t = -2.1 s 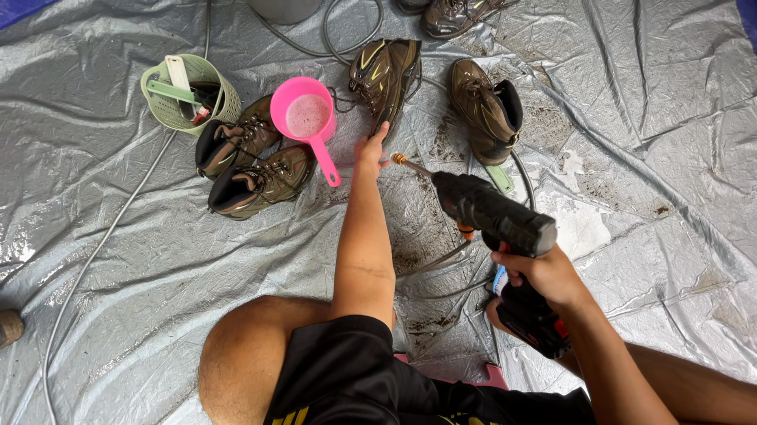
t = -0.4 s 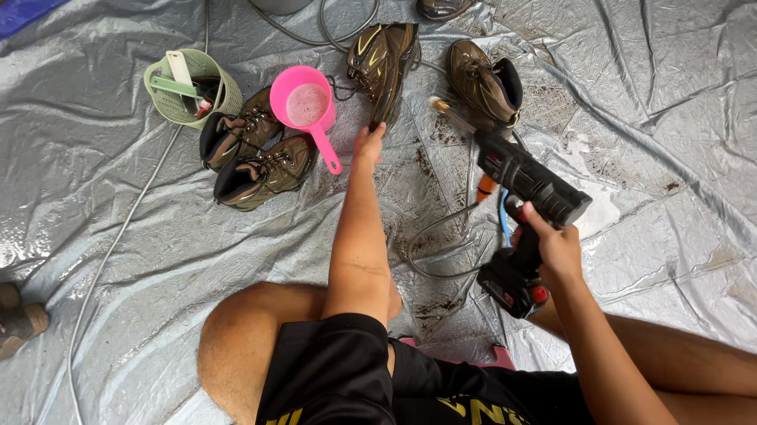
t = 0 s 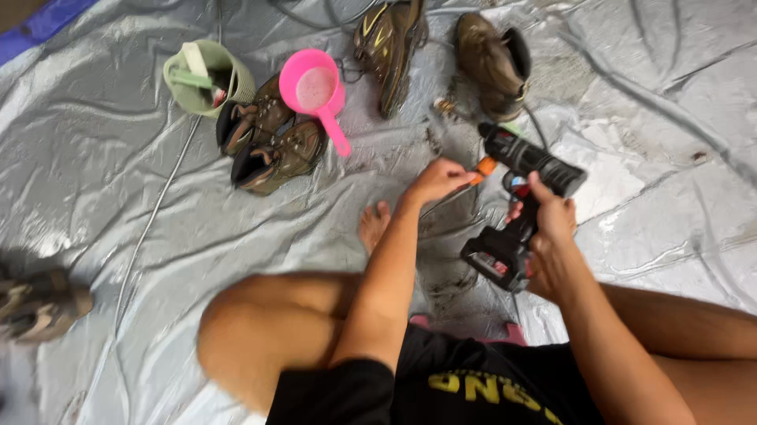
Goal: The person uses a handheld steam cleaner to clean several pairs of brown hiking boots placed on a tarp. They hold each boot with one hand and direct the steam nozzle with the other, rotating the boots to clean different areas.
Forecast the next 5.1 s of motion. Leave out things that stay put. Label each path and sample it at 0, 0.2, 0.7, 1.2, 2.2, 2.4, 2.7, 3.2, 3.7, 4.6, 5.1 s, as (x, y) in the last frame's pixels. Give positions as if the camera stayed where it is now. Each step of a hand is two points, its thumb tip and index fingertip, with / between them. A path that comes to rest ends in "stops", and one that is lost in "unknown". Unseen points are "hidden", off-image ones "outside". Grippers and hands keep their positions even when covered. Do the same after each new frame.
black cordless spray gun with hose: (526, 175) (524, 170) (519, 171) (518, 178) (526, 181) (525, 187) (524, 189) (527, 185) (527, 196) (529, 201) (537, 196)
brown hiking boot with yellow markings: (390, 50) (390, 50) (390, 50) (390, 50) (390, 46) (399, 60) (400, 65) (400, 66) (401, 77) stops
left hand: (473, 176)/(467, 182) (465, 186)/(460, 183) (462, 189)/(456, 194) (419, 141)/(414, 136) (395, 105)/(386, 78) (395, 121)/(391, 94) (395, 125)/(389, 95) (397, 126)/(403, 95) (397, 139)/(404, 107) (403, 142)/(406, 100) (410, 129)/(412, 92)
right hand: (535, 169)/(518, 192) (527, 165)/(508, 185) (518, 167)/(504, 187) (509, 185)/(536, 198) (508, 206)/(516, 212) (509, 214)/(516, 221) (509, 216)/(519, 222) (515, 211)/(523, 217) (516, 224)/(523, 228) (516, 231)/(521, 236) (523, 226)/(528, 230)

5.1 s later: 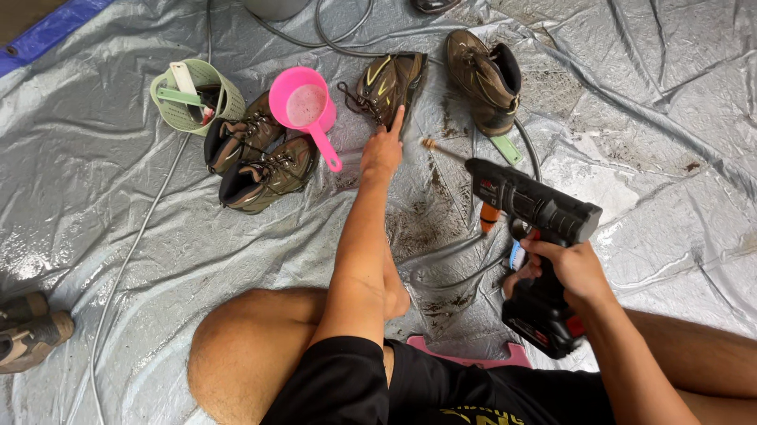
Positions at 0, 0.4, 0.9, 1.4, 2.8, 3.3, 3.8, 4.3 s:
black cordless spray gun with hose: (535, 210) (545, 202) (546, 191) (542, 178) (546, 201) (544, 206) (548, 193) (545, 182)
brown hiking boot with yellow markings: (393, 90) (390, 90) (393, 86) (393, 83) (393, 89) (398, 84) (394, 110) (396, 99)
left hand: (402, 144)/(403, 107) (392, 151)/(403, 107) (398, 147)/(412, 100) (396, 137)/(412, 91) (412, 121)/(394, 142) (406, 109)/(393, 131) (416, 135)/(379, 134) (416, 116)/(411, 83)
right hand: (522, 241)/(527, 245) (526, 241)/(532, 238) (530, 233)/(535, 228) (527, 218)/(531, 214) (537, 238)/(538, 236) (541, 245)/(544, 241) (536, 227)/(538, 225) (528, 215)/(530, 213)

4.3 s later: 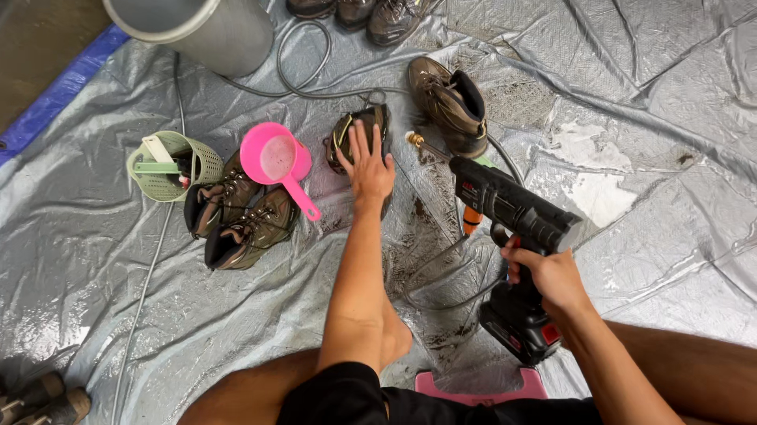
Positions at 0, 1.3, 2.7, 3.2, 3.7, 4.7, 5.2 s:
black cordless spray gun with hose: (516, 216) (512, 217) (522, 242) (529, 245) (518, 246) (510, 256) (503, 254)
left hand: (385, 154)/(375, 124) (391, 169)/(385, 133) (370, 207)/(382, 161) (378, 207)/(373, 178) (378, 207)/(375, 175) (361, 199)/(360, 173) (367, 199)/(349, 178)
right hand: (504, 253)/(506, 250) (503, 255)/(507, 256) (518, 280)/(524, 279) (531, 284)/(536, 284) (517, 285)/(527, 284) (511, 294)/(518, 297) (500, 296)/(502, 294)

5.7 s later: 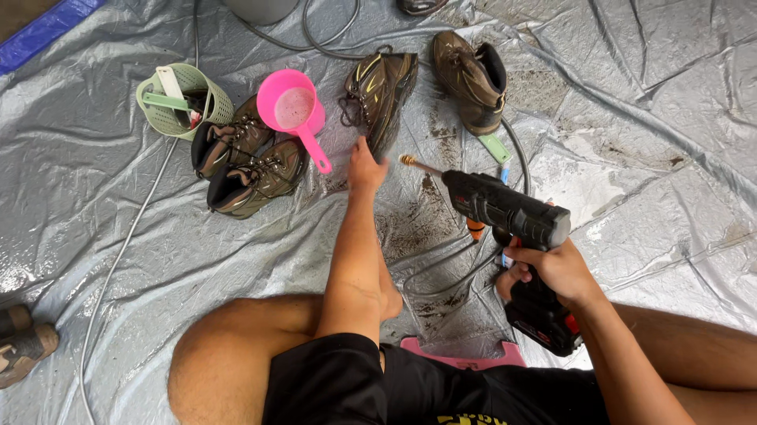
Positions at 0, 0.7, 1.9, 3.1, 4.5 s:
black cordless spray gun with hose: (511, 215) (524, 196) (529, 198) (533, 195) (487, 160)
brown hiking boot with yellow markings: (381, 97) (380, 77) (367, 100) (400, 167) (349, 167)
brown hiking boot with black collar: (470, 80) (470, 80) (470, 80) (470, 80) (444, 74)
left hand: (386, 159)/(365, 140) (374, 126)/(378, 115) (372, 169)/(367, 143) (371, 194)/(406, 188) (461, 114)/(457, 104)
right hand: (506, 253)/(509, 253) (507, 220)/(512, 241) (514, 224)/(520, 248) (518, 217)/(526, 248) (477, 184)/(493, 211)

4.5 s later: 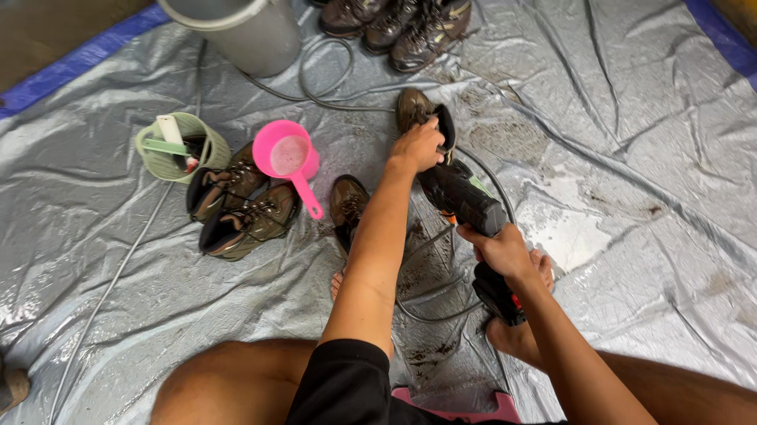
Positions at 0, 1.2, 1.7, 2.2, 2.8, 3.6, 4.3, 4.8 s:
black cordless spray gun with hose: (465, 205) (492, 219) (461, 207) (462, 209) (466, 213) (461, 212) (481, 188) (492, 217)
brown hiking boot with black collar: (426, 124) (377, 162) (380, 155) (377, 158) (374, 158) (373, 157) (333, 19) (324, 31)
left hand: (443, 160)/(439, 150) (374, 137)/(360, 144) (356, 165)/(367, 193) (381, 156)/(377, 168) (382, 177)/(375, 158) (399, 202)/(366, 160) (373, 106)/(333, 36) (372, 97)/(317, 33)
right hand: (456, 228)/(472, 254) (502, 256)/(505, 247) (460, 240)/(478, 259) (464, 243)/(482, 264) (465, 245)/(485, 265) (459, 244)/(476, 264) (469, 243)/(479, 259) (478, 272)/(495, 299)

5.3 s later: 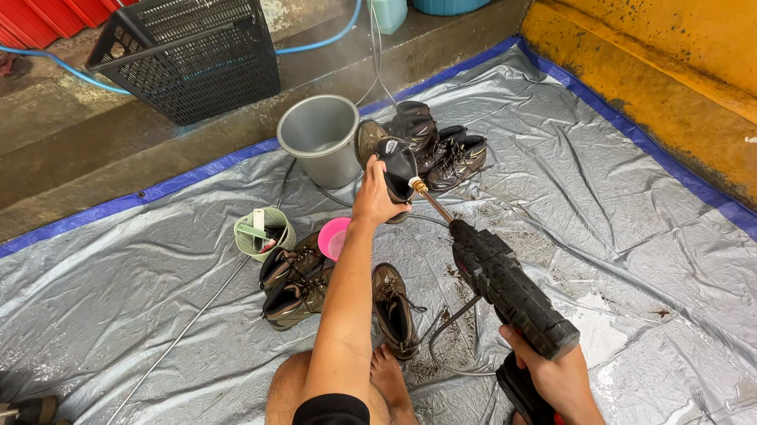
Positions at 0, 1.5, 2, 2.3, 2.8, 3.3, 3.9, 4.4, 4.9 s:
black cordless spray gun with hose: (511, 290) (536, 296) (534, 301) (539, 296) (535, 296) (536, 296) (530, 291) (506, 280) (498, 273)
brown hiking boot with black collar: (387, 163) (412, 156) (411, 158) (411, 167) (406, 164) (400, 171) (404, 178) (399, 186) (403, 190)
left hand: (411, 209)/(387, 175) (402, 216)/(412, 184) (403, 216)/(413, 183) (409, 215)/(411, 168) (410, 213)/(401, 168) (411, 214)/(395, 168) (418, 222)/(401, 175) (408, 229)/(395, 183) (409, 234)/(399, 186)
right hand: (504, 331)/(522, 359) (535, 336)/(546, 357) (530, 340)/(546, 370) (532, 337)/(552, 369) (528, 339)/(548, 371) (537, 339)/(553, 363) (525, 331)/(535, 344) (506, 316)/(519, 328) (496, 308)/(511, 324)

